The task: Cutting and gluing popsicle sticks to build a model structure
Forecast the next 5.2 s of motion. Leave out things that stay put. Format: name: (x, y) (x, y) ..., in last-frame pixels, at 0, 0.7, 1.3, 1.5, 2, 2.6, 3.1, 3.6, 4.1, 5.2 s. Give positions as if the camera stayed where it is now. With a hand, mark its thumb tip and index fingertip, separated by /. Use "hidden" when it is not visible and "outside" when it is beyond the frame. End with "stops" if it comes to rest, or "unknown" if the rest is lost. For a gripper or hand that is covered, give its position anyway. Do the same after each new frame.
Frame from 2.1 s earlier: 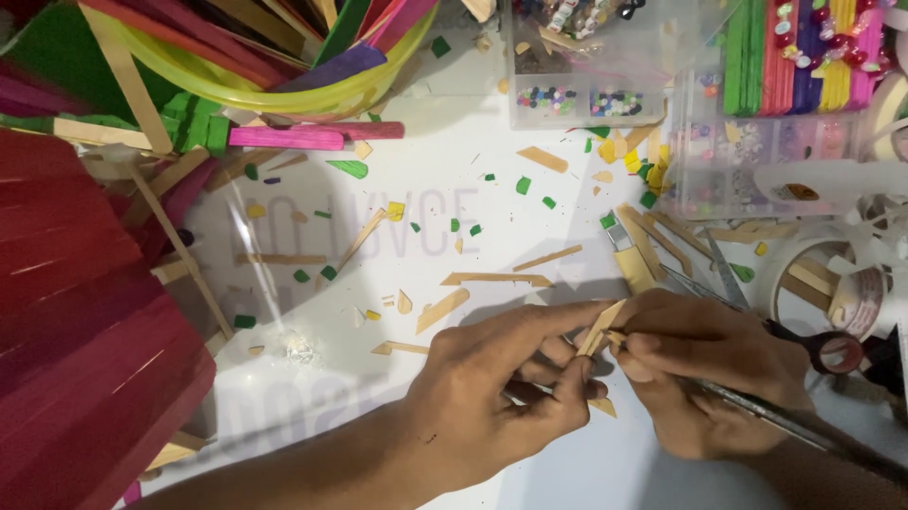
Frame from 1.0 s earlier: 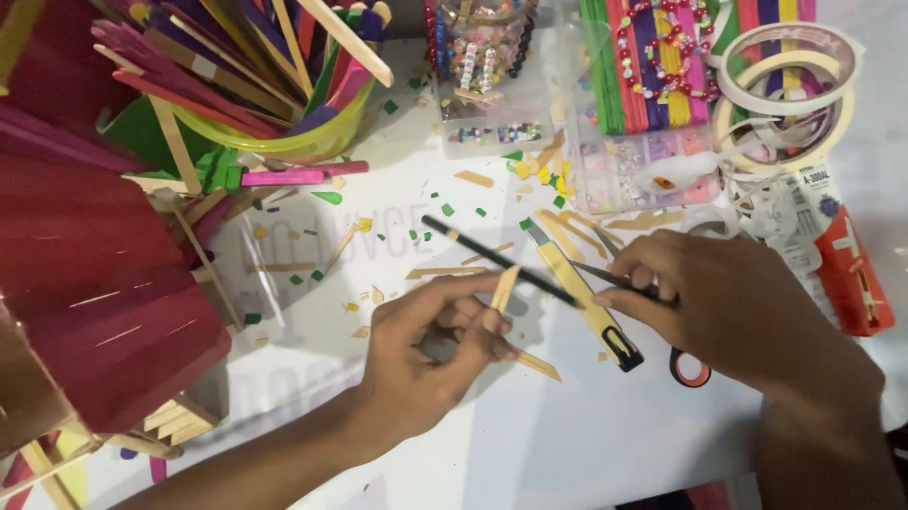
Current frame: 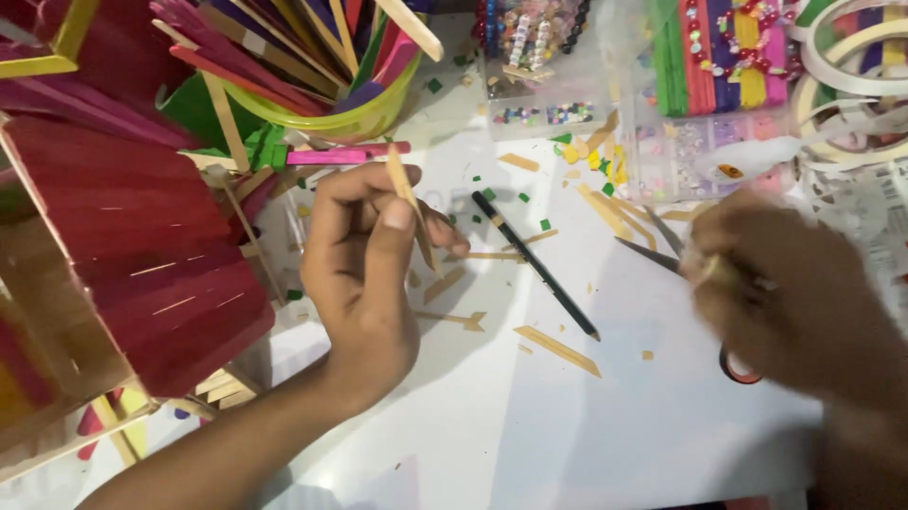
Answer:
yellow utility knife: (726, 275) (568, 302) (537, 350) (511, 383) outside outside (775, 470) outside (661, 319) (617, 287)
scissors with black and red handles: (681, 265) (681, 265) (681, 265) (681, 265) (681, 265) (681, 265) (681, 265) (681, 265) (681, 265) (714, 310)
pencil-marked wooden stick with angled ends: (409, 203) (441, 271) (427, 347) (424, 360) (471, 290) (486, 285) (510, 285) (539, 285) hidden (540, 251)
short notched wooden strip: (451, 319) (451, 319) (437, 338) (463, 348) hidden hidden hidden hidden hidden hidden
long notched wooden strip: (488, 256) (488, 256) (488, 256) (488, 256) (488, 256) (503, 279) (683, 411) hidden hidden hidden
left hand: (396, 205)/(403, 188) (442, 290)/(446, 262) (394, 345)/(389, 341) (412, 381)/(402, 363) (462, 306)/(474, 244) (470, 298)/(450, 275) (667, 410)/(650, 371) (524, 307)/(524, 285) (518, 295)/(543, 282) (524, 278)/(546, 241)
right hand: (693, 295)/(689, 283) (558, 287)/(530, 256) (527, 341)/(493, 302) (523, 358)/(488, 346) (887, 311)/outside (831, 329)/(836, 292) (723, 413)/(723, 403) (858, 297)/(885, 268) (649, 339)/(627, 289) (767, 363)/(736, 294)

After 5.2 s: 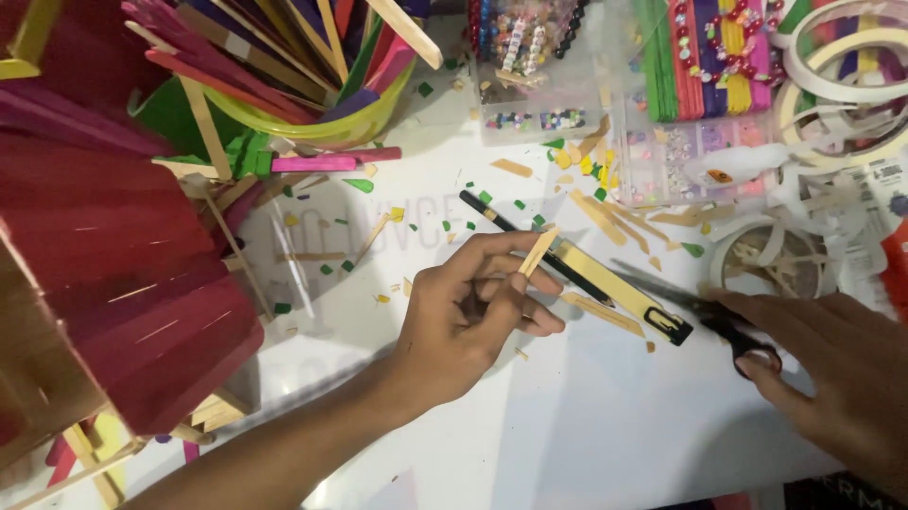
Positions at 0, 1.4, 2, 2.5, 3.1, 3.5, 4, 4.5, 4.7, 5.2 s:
scissors with black and red handles: (702, 307) (640, 318) (610, 303) (606, 296) stops
pencil-marked wooden stick with angled ends: (536, 255) (519, 221) (533, 251) (536, 242) (541, 259) (541, 259) (538, 256) (535, 259) stops
left hand: (521, 282)/(541, 245) (506, 229)/(525, 211) (541, 253)/(555, 238) (547, 241)/(556, 229) (559, 257)/(565, 246) (558, 259)/(563, 246) (554, 255)/(557, 250) (554, 251)/(560, 270) (560, 259)/(561, 283) (556, 258)/(559, 277)
right hand: (752, 358)/(722, 291) (638, 420)/(639, 344) (638, 408)/(586, 290) (634, 407)/(599, 271) (633, 409)/(580, 294) (628, 408)/(578, 291) (624, 418)/(575, 279) (621, 420)/(580, 281) (627, 411)/(608, 349) (624, 421)/(570, 293)

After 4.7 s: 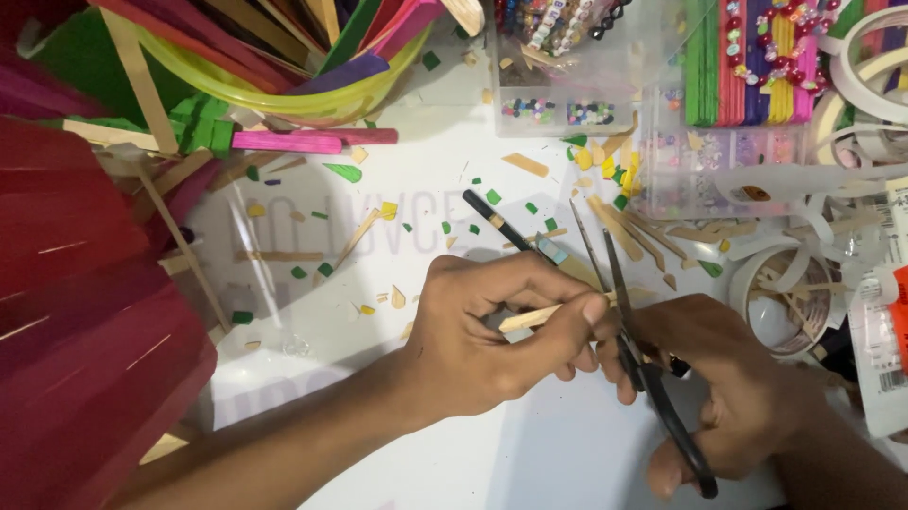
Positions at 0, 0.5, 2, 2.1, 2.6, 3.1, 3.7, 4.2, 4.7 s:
scissors with black and red handles: (630, 347) (626, 337) (844, 268) (844, 280) (732, 288) (755, 287) (825, 280) (847, 260) (632, 333)
pencil-marked wooden stick with angled ends: (565, 310) (563, 304) (613, 301) (613, 317) (616, 312) (599, 310) (711, 315) (704, 302) (667, 253)
left hand: (601, 303)/(597, 329) (595, 299)/(591, 319) (602, 308)/(590, 322) (612, 318)/(595, 333) (618, 326)/(615, 313) (622, 321)/(619, 299) (646, 365)/(636, 304) (623, 322)/(612, 317) (592, 302)/(573, 304)
right hand: (666, 488)/(626, 391) (648, 483)/(586, 323) (700, 320)/(760, 281) (684, 325)/(755, 290) (622, 356)/(659, 322) (637, 345)/(674, 313) (656, 326)/(692, 324) (681, 316)/(752, 281) (631, 473)/(622, 355)

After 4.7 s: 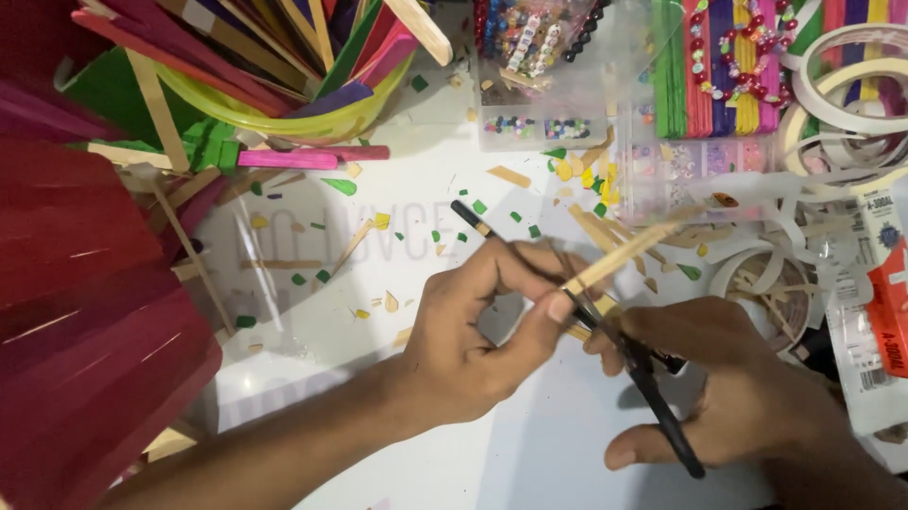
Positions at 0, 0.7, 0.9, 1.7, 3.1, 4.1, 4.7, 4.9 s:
scissors with black and red handles: (610, 333) (616, 342) (614, 338) (616, 338) (612, 340) (613, 343) (712, 248) (642, 225)
pencil-marked wooden stick with angled ends: (624, 254) (644, 272) (643, 271) (645, 266) (648, 281) (648, 284) (588, 232) (581, 234)
left hand: (559, 299)/(543, 302) (586, 311)/(562, 332) (584, 309)/(560, 331) (590, 305)/(552, 323) (589, 314)/(563, 335) (583, 316)/(557, 334) (532, 274)/(512, 285) (532, 279)/(504, 291)
right hand: (611, 466)/(602, 355) (651, 476)/(594, 367) (650, 470)/(592, 365) (638, 463)/(589, 360) (659, 487)/(593, 369) (654, 497)/(586, 346) (703, 330)/(724, 204) (676, 307)/(682, 227)

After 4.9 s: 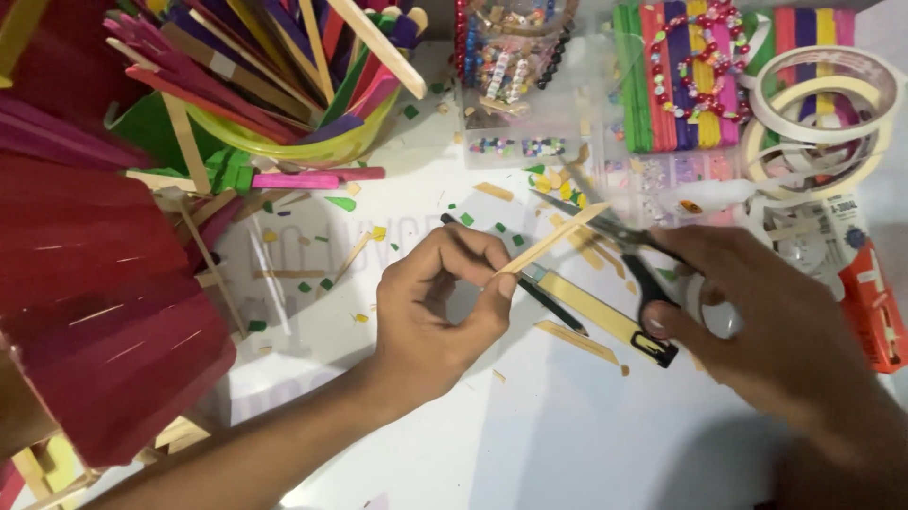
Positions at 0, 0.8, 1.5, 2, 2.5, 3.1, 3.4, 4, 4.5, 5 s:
yellow utility knife: (599, 313) (626, 302) (681, 296) (720, 338) (636, 339) (618, 343) (623, 341) (604, 342) (603, 332) (595, 337)
scissors with black and red handles: (621, 234) (580, 250) stops
pencil-marked wooden stick with angled ends: (550, 239) (565, 372) (553, 350) (523, 312) (526, 322) (531, 325) (538, 316) (541, 333) (534, 324) (532, 324)
left hand: (509, 280)/(485, 291) (534, 367)/(547, 366) (524, 368)/(539, 348) (546, 408)/(545, 343) (548, 434)/(546, 335) (532, 436)/(508, 304) (532, 431)/(508, 308) (514, 400)/(509, 317) (494, 370)/(492, 302) (488, 370)/(490, 306)
right hand: (655, 309)/(659, 235) (610, 311)/(604, 274) (679, 305)/(675, 268) (717, 353)/(684, 331) (614, 345)/(581, 328) (619, 355)/(575, 334) (627, 382)/(605, 332) (630, 381)/(617, 327) (641, 364)/(614, 313) (633, 370)/(601, 334)

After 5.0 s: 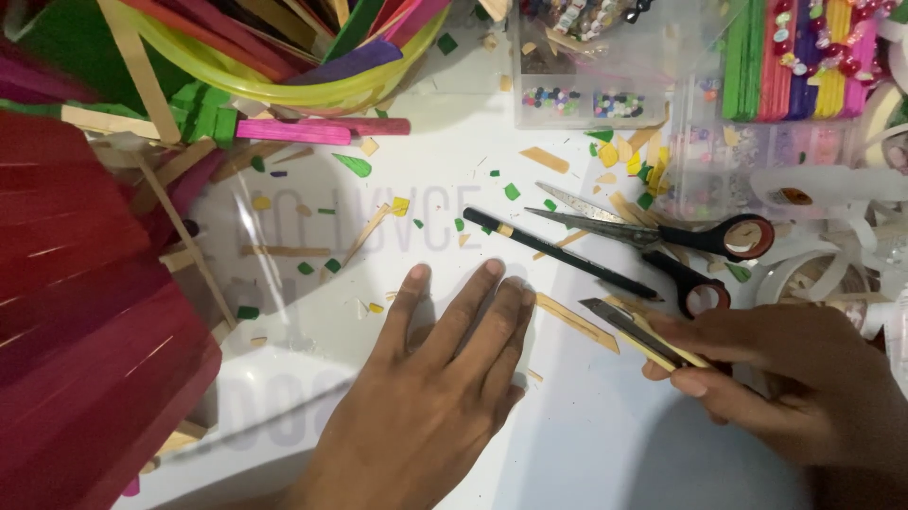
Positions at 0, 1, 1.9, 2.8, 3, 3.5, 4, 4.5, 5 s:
yellow utility knife: (655, 344) (691, 330) (745, 373) (710, 401) (693, 399) (677, 391) (676, 405) (668, 398) (664, 390)
pencil-marked wooden stick with angled ends: (576, 322) (578, 323) (575, 319) (569, 329) (567, 328) (563, 321) (561, 319) (555, 316) (557, 312)
left hand: (517, 371)/(525, 295) (513, 366)/(532, 292) (490, 369)/(531, 302) (518, 368)/(543, 308) (524, 370)/(547, 310) (520, 364)/(542, 299) (537, 354)/(534, 291) (516, 351)/(529, 296) (514, 350)/(530, 299)
right hand: (684, 376)/(648, 331) (696, 359)/(695, 313) (774, 401)/(721, 365) (622, 354)/(619, 335) (613, 348)/(609, 335) (608, 345)/(609, 343) (598, 337)/(620, 372) (599, 342)/(599, 350) (607, 348)/(591, 342)

